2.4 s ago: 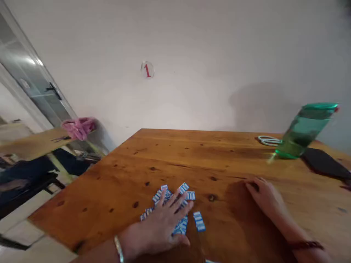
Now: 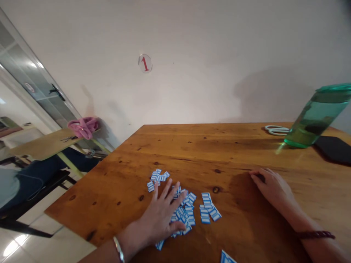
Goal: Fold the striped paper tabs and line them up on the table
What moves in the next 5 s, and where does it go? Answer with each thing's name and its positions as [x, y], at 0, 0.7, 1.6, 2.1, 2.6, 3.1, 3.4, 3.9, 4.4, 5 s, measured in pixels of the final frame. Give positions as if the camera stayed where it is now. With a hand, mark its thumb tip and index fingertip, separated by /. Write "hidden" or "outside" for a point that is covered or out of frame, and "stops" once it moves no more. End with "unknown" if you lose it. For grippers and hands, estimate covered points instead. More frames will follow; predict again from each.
pile of blue and white striped paper tabs: [179, 207] [176, 205] [177, 202] [174, 199] [173, 200] [176, 202] [172, 207] [178, 209] [174, 210] [183, 206]
left hand: [184, 228]/[186, 193] [166, 191]/[164, 173] [178, 194]/[177, 181] [192, 235]/[189, 193] outside/[222, 214] [203, 258]/[209, 217] [181, 194]/[174, 174] [188, 219]/[184, 186] [173, 211]/[169, 186] [178, 198]/[173, 175]

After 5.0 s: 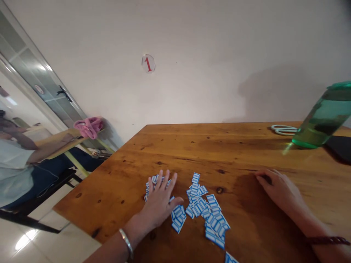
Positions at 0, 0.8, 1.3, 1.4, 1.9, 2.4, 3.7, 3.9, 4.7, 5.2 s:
left hand: [181, 197]/[176, 174] [178, 253]/[180, 210] outside/[190, 230] outside/[192, 229] [182, 262]/[193, 236] [182, 245]/[183, 203] [209, 259]/[212, 218] [212, 260]/[215, 226] [213, 219]/[203, 185] [224, 241]/[220, 202]

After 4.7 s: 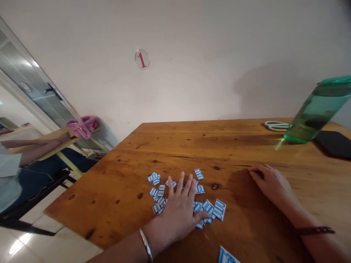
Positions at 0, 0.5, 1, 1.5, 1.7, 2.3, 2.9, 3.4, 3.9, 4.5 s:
pile of blue and white striped paper tabs: [183, 199] [183, 199] [183, 209] [184, 208] [185, 208] [183, 206] [179, 203] [179, 208] [179, 207] [183, 206]
left hand: [208, 215]/[199, 182] [219, 236]/[215, 198] [175, 191]/[166, 172] [192, 228]/[190, 191] [193, 235]/[191, 194] [203, 231]/[206, 204] [198, 245]/[208, 222] [206, 200]/[204, 176] [206, 221]/[208, 193] [186, 197]/[178, 174]

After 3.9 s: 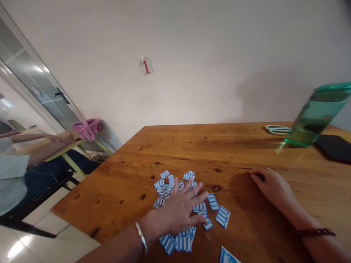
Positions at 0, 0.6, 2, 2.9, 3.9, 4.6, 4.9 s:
left hand: [207, 222]/[209, 195] [187, 199]/[180, 176] [172, 210]/[180, 203] [168, 209]/[177, 206] [178, 211]/[178, 205] [176, 204]/[177, 203] [180, 194]/[172, 203]

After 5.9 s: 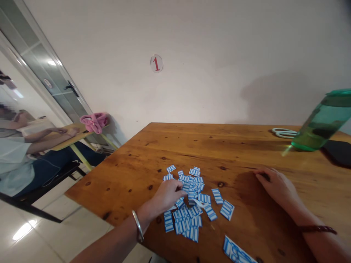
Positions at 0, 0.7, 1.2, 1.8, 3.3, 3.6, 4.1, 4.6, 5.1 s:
pile of blue and white striped paper tabs: [188, 203] [188, 203] [188, 203] [188, 202] [190, 199] [189, 201] [194, 206] stops
left hand: [186, 192]/[181, 199] [170, 203]/[172, 205] [170, 203]/[170, 206] [183, 202]/[183, 203] [197, 214]/[198, 213] [199, 222]/[198, 192] [195, 199]/[189, 173] [195, 197]/[186, 174] [205, 199]/[198, 174]

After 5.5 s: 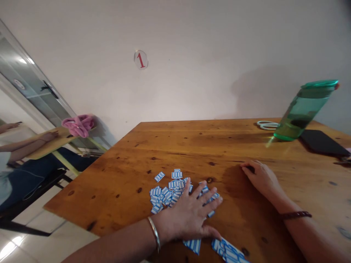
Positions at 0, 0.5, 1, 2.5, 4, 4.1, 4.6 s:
pile of blue and white striped paper tabs: [184, 204] [178, 199] [177, 196] [174, 194] stops
left hand: [224, 241]/[222, 198] [212, 220]/[208, 185] [199, 261]/[203, 216] [180, 250]/[179, 207] [182, 245]/[177, 203] [183, 251]/[183, 209] [183, 250]/[185, 212]

